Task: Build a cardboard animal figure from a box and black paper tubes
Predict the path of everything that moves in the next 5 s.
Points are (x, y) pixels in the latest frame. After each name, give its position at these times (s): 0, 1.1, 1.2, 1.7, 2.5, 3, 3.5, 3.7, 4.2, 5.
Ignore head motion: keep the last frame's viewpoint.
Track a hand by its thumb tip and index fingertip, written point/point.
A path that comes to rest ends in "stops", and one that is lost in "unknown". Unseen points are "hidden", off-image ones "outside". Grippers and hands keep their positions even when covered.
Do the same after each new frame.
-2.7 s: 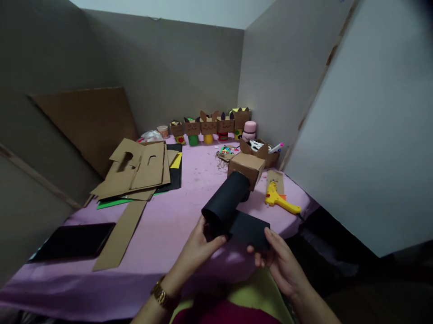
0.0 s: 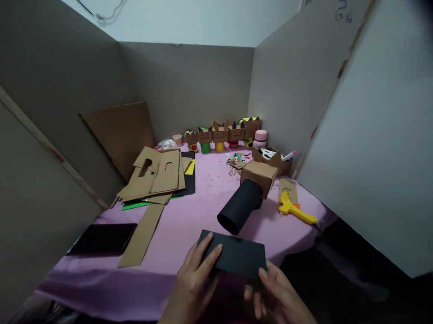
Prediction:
black paper rectangle: (232, 254) (174, 227) (159, 219) (148, 226) (163, 216) (163, 216) (163, 216) (163, 216) (163, 216) (158, 221)
short black paper ring: hidden (194, 259) (175, 267) (209, 259) (264, 246) (265, 236) (269, 263) (183, 214) (204, 187) (205, 190)
yellow glue gun: (292, 208) (292, 208) (292, 208) (292, 208) (286, 201) (297, 195) (308, 205) (309, 207) (307, 207) (316, 216)
left hand: (208, 267)/(220, 247) (195, 266)/(173, 247) (178, 270)/(143, 260) unknown
right hand: (257, 266)/(245, 267) (220, 239)/(206, 230) (200, 230)/(185, 221) (173, 237)/(163, 231) (289, 210)/(288, 199) (297, 203)/(297, 197) (306, 210)/(305, 204) (304, 213)/(305, 207) (304, 214)/(305, 210) (316, 220)/(308, 218)

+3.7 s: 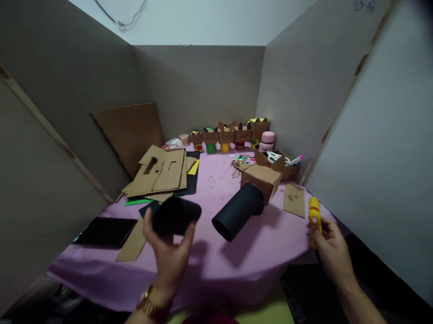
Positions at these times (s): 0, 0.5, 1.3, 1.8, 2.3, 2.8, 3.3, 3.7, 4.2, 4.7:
black paper rectangle: (146, 212) (146, 212) (154, 220) (155, 221) (154, 220) (208, 301) (250, 261) (252, 259) (242, 254) (241, 257)
short black paper ring: (176, 216) (204, 189) stops
yellow glue gun: (315, 219) (312, 218) (321, 230) (317, 234) (317, 237) (318, 244) (312, 255) (300, 262) (284, 264) (277, 263)
left hand: (191, 225)/(148, 213) (210, 195)/(195, 178) (169, 230)/(164, 216) (162, 216)/(143, 203) (154, 213)/(149, 202) (206, 290)/(208, 283) (241, 256)/(250, 248) (246, 278)/(251, 263) (233, 271)/(246, 266) (235, 273)/(245, 269)
right hand: (308, 224)/(311, 218) (308, 226)/(310, 220) (320, 234)/(311, 230) (318, 239)/(311, 233) (317, 242)/(309, 236) (322, 249)/(305, 240) (316, 261)/(298, 256) (304, 270)/(290, 265) (291, 270)/(280, 273) (282, 267)/(273, 268)

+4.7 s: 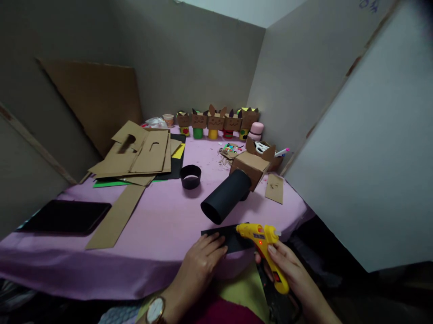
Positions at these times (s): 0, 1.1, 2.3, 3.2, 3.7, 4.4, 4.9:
black paper rectangle: (227, 239) (192, 245) (205, 236) stops
yellow glue gun: (262, 242) (245, 257) (269, 247) hidden hidden (270, 249) (255, 245)
cardboard box with black tubes: (239, 181) (239, 181) (242, 179) (209, 148) (208, 151) stops
left hand: (218, 254)/(228, 250) (173, 264)/(188, 257) (252, 174)/(234, 143) (223, 135)/(204, 118) (224, 138)/(204, 120) (192, 244)/(197, 223) (198, 245)/(202, 229)
right hand: (265, 245)/(255, 247) (250, 263)/(236, 264) (273, 252)/(257, 249) unknown

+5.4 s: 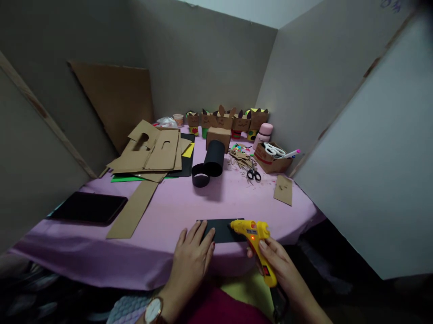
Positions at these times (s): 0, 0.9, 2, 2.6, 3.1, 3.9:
yellow glue gun: (255, 237) (258, 232) (269, 242) (269, 253) (255, 252) (243, 231)
right hand: (257, 240)/(246, 239) (261, 235)/(252, 237) (271, 246)/(263, 250) (273, 261)/(264, 266) (259, 259)/(245, 259) (245, 237)/(239, 243)

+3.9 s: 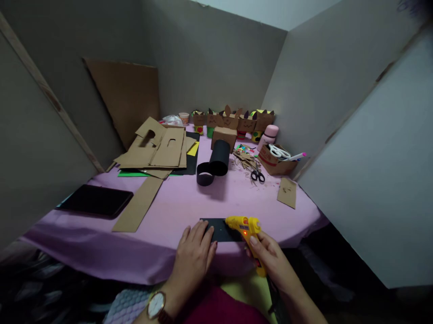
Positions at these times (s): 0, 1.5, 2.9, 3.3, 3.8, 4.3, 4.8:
short black paper ring: (205, 175) (205, 175) (244, 232) (249, 216) (239, 214) (239, 215) (234, 217)
yellow glue gun: (247, 230) (286, 201) stops
left hand: (211, 240)/(213, 229) (212, 240)/(212, 227) (228, 243)/(240, 237) (221, 236)/(223, 210) (223, 237)/(222, 211) (224, 240)/(225, 209) (214, 240)/(221, 214)
right hand: (249, 236)/(242, 242) (285, 208)/(285, 204) (230, 252)/(258, 203) (240, 228)/(256, 196) (241, 249)/(254, 199) (243, 227)/(250, 196) (224, 241)/(224, 210)

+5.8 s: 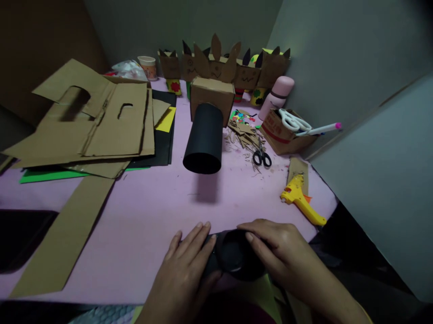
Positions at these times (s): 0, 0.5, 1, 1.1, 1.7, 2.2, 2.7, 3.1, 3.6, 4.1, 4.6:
short black paper ring: (239, 255) (240, 258) (238, 261) (237, 261) (241, 259) (241, 256) (241, 256) (241, 256) (254, 253) (256, 256) (224, 241)
left hand: (206, 263)/(217, 238) (207, 264)/(217, 239) (210, 266)/(217, 239) (210, 266)/(217, 239) (210, 265)/(218, 238) (210, 265)/(217, 237) (215, 293)/(207, 236) (223, 294)/(217, 239) (265, 255)/(269, 210) (260, 263)/(247, 207) (193, 286)/(205, 255)
right hand: (249, 235)/(233, 235) (249, 237)/(236, 236) (243, 244)/(225, 234) (242, 243)/(225, 234) (250, 242)/(235, 222) (253, 229)/(238, 213) (280, 270)/(271, 216) (296, 255)/(277, 211) (296, 255)/(278, 217) (267, 252)/(266, 220) (271, 253)/(267, 228)

